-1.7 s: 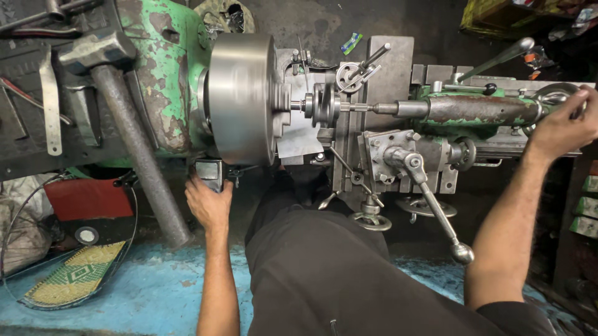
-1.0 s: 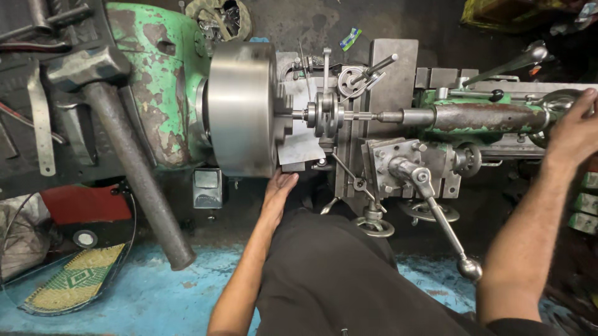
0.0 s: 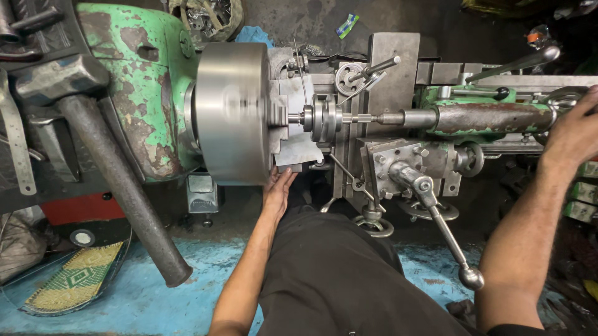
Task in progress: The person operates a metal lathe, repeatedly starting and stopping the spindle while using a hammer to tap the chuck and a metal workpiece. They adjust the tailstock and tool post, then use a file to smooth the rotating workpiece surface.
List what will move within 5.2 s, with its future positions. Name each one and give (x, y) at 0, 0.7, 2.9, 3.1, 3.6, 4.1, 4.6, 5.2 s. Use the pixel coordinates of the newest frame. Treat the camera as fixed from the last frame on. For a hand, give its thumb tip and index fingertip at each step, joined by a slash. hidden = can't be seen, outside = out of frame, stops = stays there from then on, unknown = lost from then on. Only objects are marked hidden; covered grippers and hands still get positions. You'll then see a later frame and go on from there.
left hand: (289, 170)/(286, 157) (300, 181)/(282, 162) (222, 181)/(211, 168) (216, 183)/(194, 183) (199, 185)/(180, 188) (218, 198)/(180, 181) (219, 195)/(203, 193) (212, 181)/(193, 150)
right hand: (595, 96)/(584, 96) outside/(589, 96) (589, 90)/outside (590, 89)/outside (575, 90)/(562, 88) unknown

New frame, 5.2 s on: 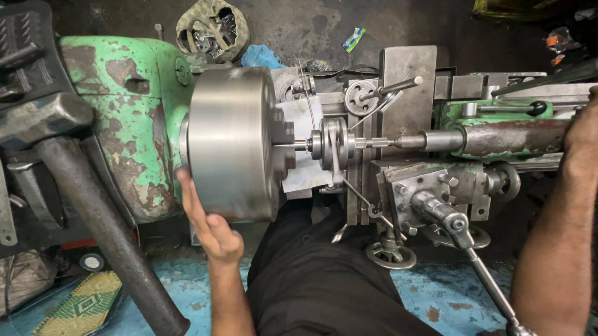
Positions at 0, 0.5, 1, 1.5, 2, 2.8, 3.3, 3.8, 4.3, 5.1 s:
steel hammer with dark handle: (92, 207) (92, 207) (92, 207) (92, 207) (92, 207) (92, 207) (92, 207) (92, 207) (119, 204) (431, 144)
round steel lathe chuck: (232, 144) (233, 144) (235, 146) (234, 146) (236, 146) (245, 137) (235, 132) (241, 133) (241, 133) (248, 131)
left hand: (213, 215)/(192, 182) (193, 188)/(192, 137) (198, 189)/(194, 138) (199, 188)/(196, 136) (209, 190)/(193, 165) (259, 193)/(241, 181) (204, 154)/(216, 152) (187, 182)/(198, 158) (190, 250)/(183, 211) (250, 126)/(217, 116)
right hand: outside/(577, 88) outside/(574, 83) outside/(574, 86) outside/(575, 84) outside/(575, 79) (596, 88)/(580, 80) (579, 80)/(575, 73) outside (436, 192)/(422, 164) (359, 136)/(347, 98)

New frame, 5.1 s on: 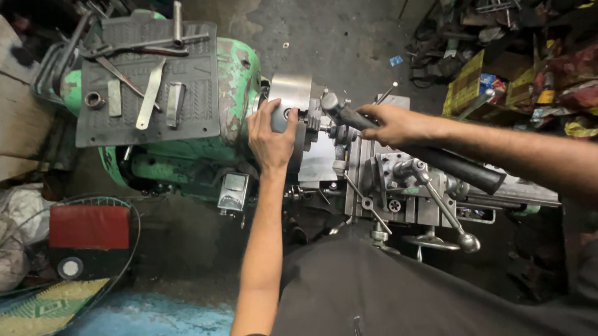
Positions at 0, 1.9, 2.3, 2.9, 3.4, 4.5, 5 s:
steel hammer with dark handle: (406, 142) (205, 112) (189, 104) (183, 120) stops
left hand: (294, 112)/(277, 101) (211, 164)/(186, 147) (185, 146)/(164, 141) (235, 198)/(218, 196) (224, 211)/(206, 204) (238, 216)/(210, 198) (243, 216)/(215, 199)
right hand: (361, 134)/(354, 114) (553, 133)/(583, 129) (553, 149)/(546, 149) (556, 166)/(539, 167) (538, 168)/(543, 154) (526, 161)/(522, 152) (522, 164)/(515, 160)

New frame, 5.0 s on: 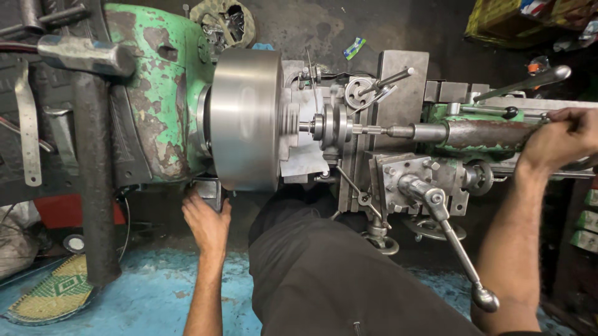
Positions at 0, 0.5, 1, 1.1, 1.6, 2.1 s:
steel tailstock handwheel: (564, 131) (584, 140) stops
left hand: (228, 201)/(191, 189) (225, 200)/(189, 190) (223, 196)/(191, 187) (231, 198)/(209, 189) (297, 201)/(293, 193) (302, 201)/(299, 198)
right hand: (563, 127)/(556, 122) (418, 131)/(407, 115) (374, 131)/(367, 114) stops

